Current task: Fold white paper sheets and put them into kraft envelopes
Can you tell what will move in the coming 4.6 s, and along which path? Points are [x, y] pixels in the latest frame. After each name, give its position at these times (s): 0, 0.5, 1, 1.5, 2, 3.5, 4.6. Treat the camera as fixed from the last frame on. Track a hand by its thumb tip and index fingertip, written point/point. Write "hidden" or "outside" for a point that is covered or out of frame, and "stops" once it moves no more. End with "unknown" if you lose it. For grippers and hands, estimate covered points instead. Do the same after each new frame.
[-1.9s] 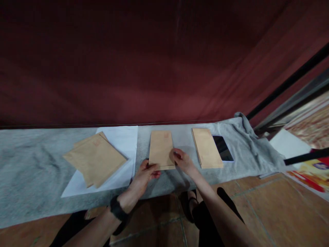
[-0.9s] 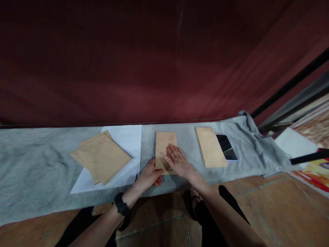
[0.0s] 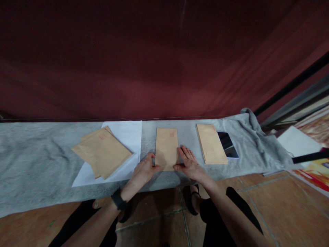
kraft envelope: [167, 148] [167, 148] [167, 147] [167, 147] [167, 147] [209, 142] [211, 144]
left hand: [160, 167]/[156, 160] [159, 165]/[154, 160] [164, 165]/[163, 153] [161, 164]/[159, 153] [162, 167]/[160, 151] [169, 164]/[171, 162] [164, 171]/[170, 169]
right hand: [175, 166]/[179, 149] [179, 164]/[181, 148] [172, 166]/[175, 150] [176, 165]/[175, 151] [179, 166]/[173, 154] [209, 153]/[211, 153] [211, 163]/[210, 163]

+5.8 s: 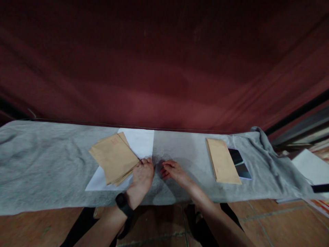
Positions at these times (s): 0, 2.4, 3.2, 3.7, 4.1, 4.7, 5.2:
white paper sheet: [132, 156] [129, 156] [175, 154] [181, 159] [184, 159] [189, 160] [189, 160]
left hand: [150, 166]/[149, 163] [150, 167]/[145, 164] [146, 167]/[145, 159] [169, 171]/[168, 159] [180, 171]/[180, 158] [177, 167]/[175, 155] [171, 165]/[167, 154]
right hand: [163, 165]/[160, 166] [148, 154]/[151, 161] [194, 153]/[196, 156] [197, 160]/[199, 163] [192, 158]/[191, 152] [183, 165]/[186, 154] [190, 165]/[196, 155]

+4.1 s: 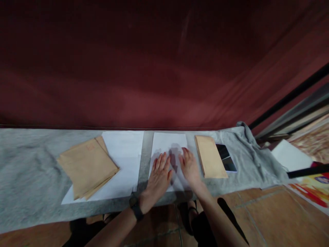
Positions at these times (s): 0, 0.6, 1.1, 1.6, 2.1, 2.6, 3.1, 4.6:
white paper sheet: [170, 160] [174, 161] [174, 161] [174, 161] [174, 161] [174, 161] [174, 161] [170, 152]
left hand: [168, 171]/[169, 158] [166, 168]/[163, 155] [159, 165]/[156, 155] [153, 166]/[157, 156] [166, 155]/[168, 146] [161, 150]/[157, 141] [155, 158]/[154, 151] [152, 161]/[150, 159]
right hand: [180, 158]/[180, 151] [171, 165]/[175, 153] [179, 164]/[185, 154] [178, 164]/[183, 154] [172, 154]/[171, 147] [177, 149]/[180, 142] [186, 153]/[186, 151] [185, 158]/[184, 152]

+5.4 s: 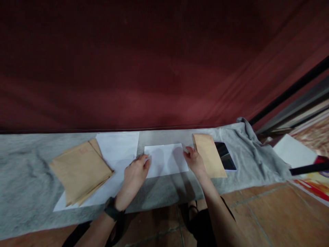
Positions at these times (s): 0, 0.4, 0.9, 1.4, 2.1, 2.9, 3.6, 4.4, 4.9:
left hand: [149, 161]/[148, 158] [170, 172]/[172, 158] [161, 165]/[161, 153] [157, 158]/[153, 148] [153, 157]/[148, 147] [163, 168]/[165, 156] [160, 163]/[155, 152] [154, 159]/[148, 148] [163, 158]/[163, 148]
right hand: [184, 153]/[183, 149] [160, 156]/[160, 150] [163, 155]/[165, 147] [170, 154]/[174, 145] [179, 155]/[184, 146] [164, 160]/[165, 152] [171, 159]/[173, 149] [178, 156]/[185, 148] [166, 154]/[166, 147]

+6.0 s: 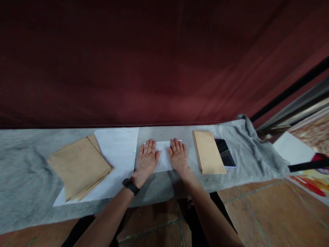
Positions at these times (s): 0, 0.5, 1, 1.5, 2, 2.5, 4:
left hand: [158, 152]/[155, 142] [155, 153]/[150, 143] [154, 154]/[148, 144] [169, 172]/[166, 157] [166, 173]/[168, 159] [162, 170]/[163, 156] [160, 158]/[157, 147]
right hand: [169, 149]/[172, 141] [173, 149]/[177, 141] [175, 150]/[180, 142] [175, 150]/[180, 142] [163, 158]/[165, 146] [165, 162]/[167, 150] [174, 153]/[178, 144]

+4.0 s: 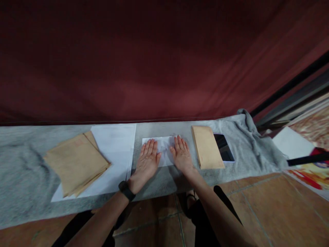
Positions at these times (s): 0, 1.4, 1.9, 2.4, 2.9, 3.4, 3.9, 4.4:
left hand: [158, 154]/[155, 143] [158, 147]/[154, 137] [158, 147]/[153, 137] [158, 147]/[151, 137] [157, 147]/[150, 137] [156, 148]/[148, 138] [152, 150]/[147, 140] [164, 162]/[164, 150]
right hand: [172, 148]/[177, 139] [170, 145]/[174, 137] [174, 144]/[178, 136] [175, 144]/[180, 137] [176, 144]/[181, 137] [178, 144]/[181, 137] [182, 145]/[184, 137] [168, 152]/[169, 142]

